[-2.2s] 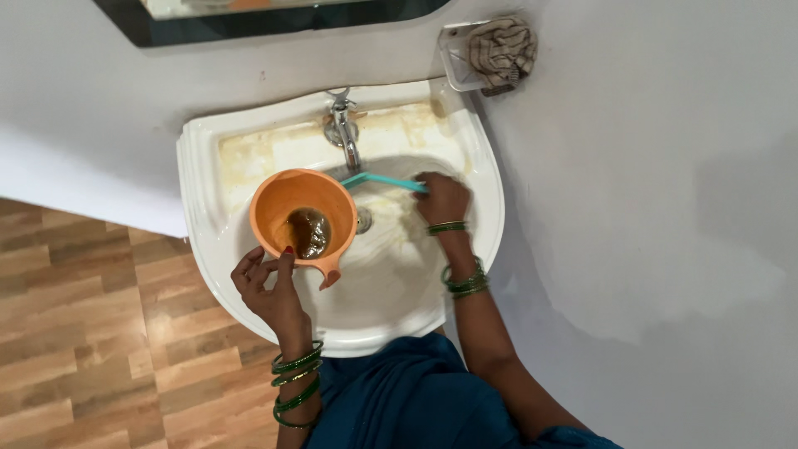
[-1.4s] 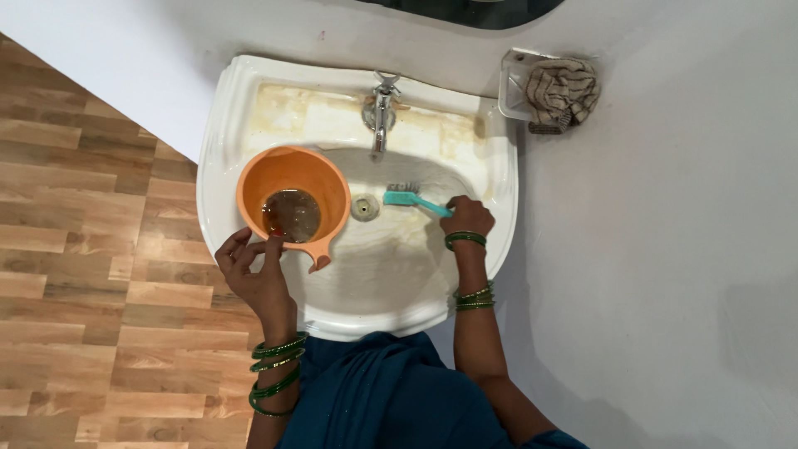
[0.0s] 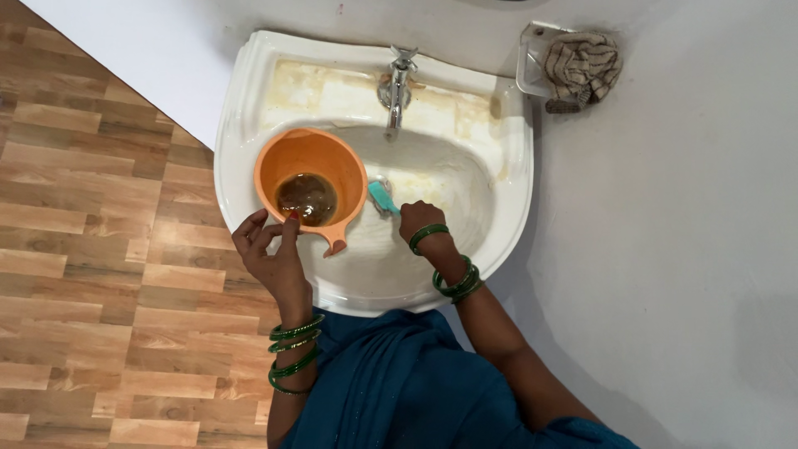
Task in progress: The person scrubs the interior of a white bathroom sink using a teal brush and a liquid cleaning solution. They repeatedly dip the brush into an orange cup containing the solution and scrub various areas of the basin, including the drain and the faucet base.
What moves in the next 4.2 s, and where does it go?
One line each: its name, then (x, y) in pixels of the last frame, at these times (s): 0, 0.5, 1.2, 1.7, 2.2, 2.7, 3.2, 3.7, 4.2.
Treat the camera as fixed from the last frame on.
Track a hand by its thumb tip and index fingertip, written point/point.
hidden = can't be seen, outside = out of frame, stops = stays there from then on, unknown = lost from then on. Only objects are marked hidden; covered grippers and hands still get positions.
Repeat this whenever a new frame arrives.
teal scrub brush: (390, 206) (393, 195) (392, 204) (395, 213) (395, 207) (399, 205) (403, 215) (369, 213) (376, 214)
right hand: (410, 222)/(412, 225) (414, 207)/(415, 210) (412, 215)/(413, 217) (417, 222)/(417, 220) (417, 214)/(417, 216) (420, 217)/(419, 217) (432, 230)/(425, 226) (369, 244)/(367, 245) (372, 249)/(371, 245)

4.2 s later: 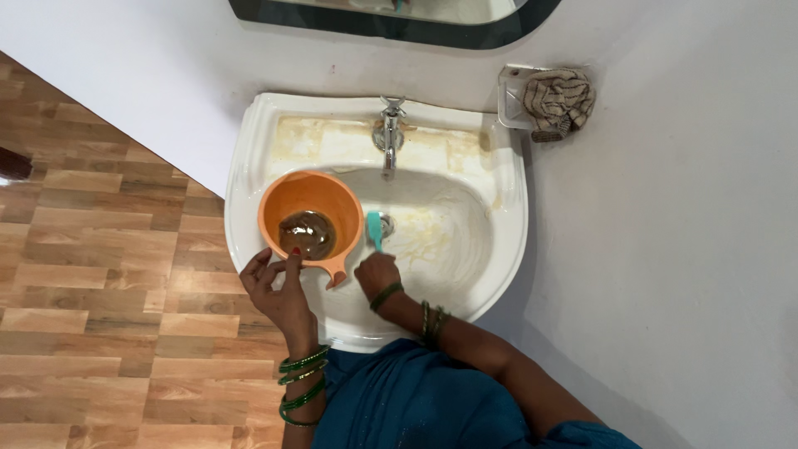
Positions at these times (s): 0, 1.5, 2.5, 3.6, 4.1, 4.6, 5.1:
orange plastic cup: (311, 220) (314, 216) (288, 201) (281, 176) (308, 193) (315, 196) (327, 204)
teal scrub brush: (377, 242) (375, 237) hidden (351, 245) (437, 224) (344, 261) (384, 234)
left hand: (298, 253)/(299, 263) (299, 254)/(300, 264) (270, 235)/(272, 247) (250, 206)/(246, 216) (274, 209)/(267, 220) (281, 211)/(274, 220) (293, 214)/(286, 221)
right hand: (375, 276)/(374, 272) (377, 274)/(374, 273) (344, 278)/(341, 275) (347, 282)/(347, 267) (435, 266)/(438, 253) (345, 279)/(347, 263) (391, 252)/(390, 241)

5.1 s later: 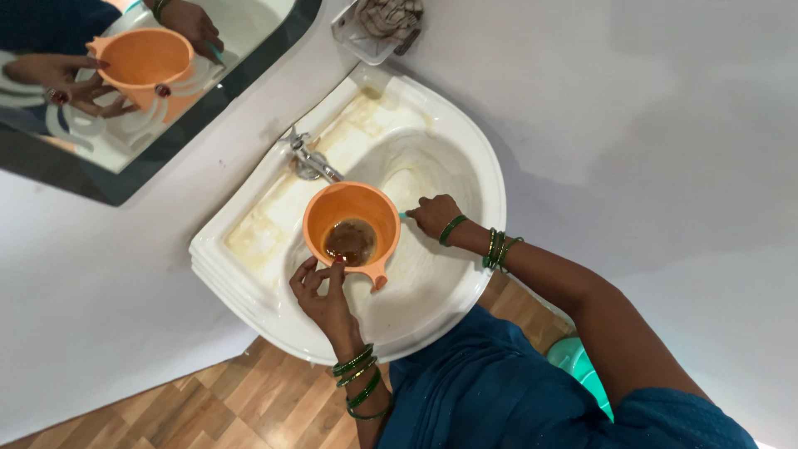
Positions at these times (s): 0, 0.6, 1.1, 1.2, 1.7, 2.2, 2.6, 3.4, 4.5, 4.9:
orange plastic cup: (352, 228) (355, 225) (360, 224) (358, 223) (361, 223) (371, 230) (377, 226) (367, 221) (296, 253) (295, 242)
teal scrub brush: (403, 216) (405, 174) (399, 174) (401, 172) (435, 216) (452, 178) (449, 172) (413, 291) (394, 290) (364, 291)
left hand: (339, 261)/(339, 271) (343, 257)/(344, 265) (347, 255)/(347, 264) (347, 256)/(347, 266) (352, 257)/(332, 258) (358, 259)/(357, 271) (364, 255)/(361, 267) (359, 259)/(329, 254) (295, 295)/(297, 305) (292, 288)/(297, 299)
right hand: (421, 220)/(411, 215) (430, 172)/(429, 174) (415, 169)/(420, 171) (421, 167)/(426, 167) (462, 208)/(461, 206) (476, 168)/(478, 166) (483, 172)/(479, 172) (438, 281)/(433, 280) (421, 275)/(411, 274) (392, 285)/(375, 280)

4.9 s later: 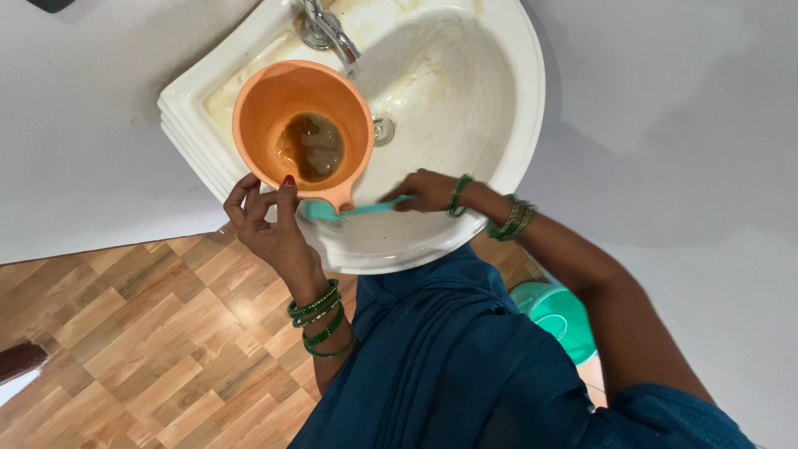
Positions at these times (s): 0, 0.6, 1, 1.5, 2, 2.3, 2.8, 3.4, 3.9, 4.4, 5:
orange plastic cup: (303, 130) (287, 128) (296, 131) (300, 134) (311, 136) (305, 130) (316, 134) (340, 133) (357, 140) (343, 152) (330, 142)
teal scrub brush: (365, 208) (364, 207) (363, 187) (362, 182) (376, 197) (385, 207) (368, 204) (399, 207) (438, 116) (466, 108) (379, 177)
left hand: (290, 181)/(294, 194) (277, 182)/(272, 189) (285, 185)/(286, 195) (288, 186)/(292, 201) (297, 184)/(302, 199) (295, 182)/(300, 195) (304, 184)/(307, 197) (326, 175)/(324, 188) (337, 178)/(334, 188) (325, 188)/(326, 200) (316, 182)/(317, 195)
right hand: (396, 209)/(379, 200) (398, 205)/(378, 195) (380, 196)/(369, 186) (367, 193)/(364, 184) (376, 172)/(377, 172) (413, 201)/(410, 198) (382, 202)/(394, 204) (419, 203)/(419, 199) (459, 134)/(455, 117) (481, 145)/(477, 132) (391, 188)/(387, 180)

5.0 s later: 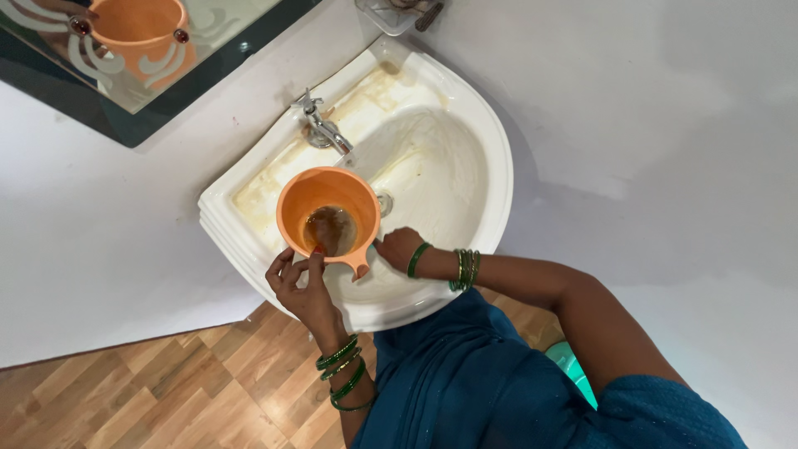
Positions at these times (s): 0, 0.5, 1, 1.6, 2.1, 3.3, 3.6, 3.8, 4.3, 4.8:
orange plastic cup: (328, 216) (345, 219) (331, 218) (322, 212) (341, 224) (333, 228) (329, 233) (320, 231) (324, 231) (329, 229)
teal scrub brush: (377, 242) (440, 152) (388, 222) (406, 199) (421, 180) (411, 242) (427, 176) (377, 236) (406, 146) (435, 131)
left hand: (318, 251)/(320, 262) (332, 251)/(334, 261) (321, 253)/(325, 263) (315, 251)/(318, 261) (328, 254)/(329, 263) (322, 260)/(324, 270) (317, 265)/(320, 276) (312, 266)/(315, 276) (315, 266)/(318, 276) (327, 265)/(299, 270)
right hand: (388, 250)/(385, 244) (460, 165)/(455, 148) (399, 240)/(399, 235) (381, 266)/(381, 260) (438, 202)/(432, 178) (428, 246)/(432, 243) (442, 194)/(440, 171) (390, 245)/(384, 234) (431, 149)/(427, 149) (453, 130)/(456, 129)

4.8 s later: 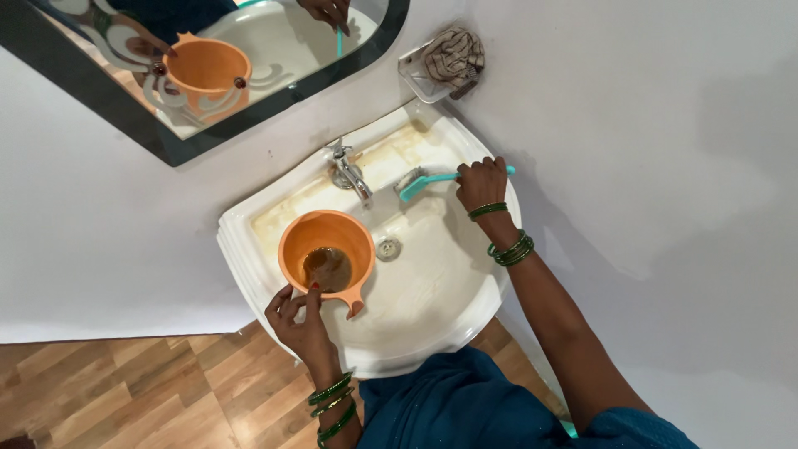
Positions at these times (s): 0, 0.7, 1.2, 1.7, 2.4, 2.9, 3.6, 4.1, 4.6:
orange plastic cup: (325, 254) (367, 247) (365, 244) (359, 246) (355, 251) (350, 251) (362, 249) (349, 252) (351, 253)
teal scrub brush: (443, 177) (432, 174) (441, 163) (396, 192) (401, 209) (417, 210) (389, 222) (375, 219) (385, 195)
left hand: (317, 289)/(289, 289) (368, 281)/(341, 287) (371, 277)/(355, 284) (362, 280)/(363, 288) (357, 284)/(357, 292) (353, 284)/(357, 293) (365, 282)/(365, 292) (356, 287)/(362, 297) (359, 287)/(364, 294)
right hand: (460, 179)/(463, 179) (451, 171)/(450, 169) (461, 161)/(460, 160) (413, 190)/(410, 187) (414, 204)/(414, 204) (382, 234)/(387, 230) (392, 221)/(396, 220) (371, 223)/(370, 216) (409, 201)/(412, 197)

